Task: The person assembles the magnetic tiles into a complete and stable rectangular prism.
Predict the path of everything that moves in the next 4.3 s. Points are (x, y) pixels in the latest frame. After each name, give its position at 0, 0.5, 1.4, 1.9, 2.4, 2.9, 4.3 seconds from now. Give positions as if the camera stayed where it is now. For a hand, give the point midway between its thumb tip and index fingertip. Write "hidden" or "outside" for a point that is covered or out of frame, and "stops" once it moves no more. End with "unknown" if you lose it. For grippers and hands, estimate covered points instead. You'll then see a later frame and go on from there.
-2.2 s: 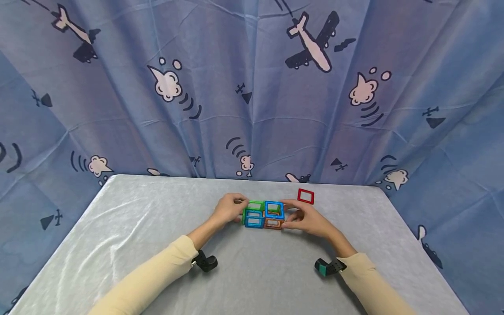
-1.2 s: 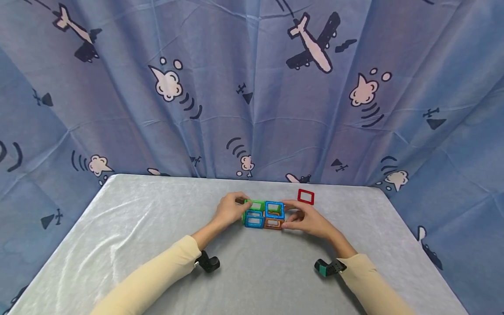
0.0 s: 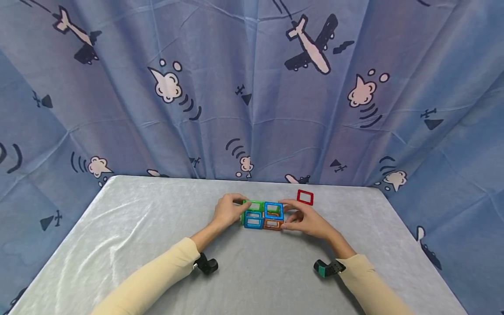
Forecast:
red square magnetic tile: (305, 198) (305, 198) (305, 198) (305, 198) (306, 197) (295, 195) (253, 208)
left hand: (259, 202) (259, 203) (254, 208) (252, 214) (253, 220) stops
right hand: (289, 214) (289, 214) (317, 199) (317, 201) (317, 203) (307, 203) (265, 215)

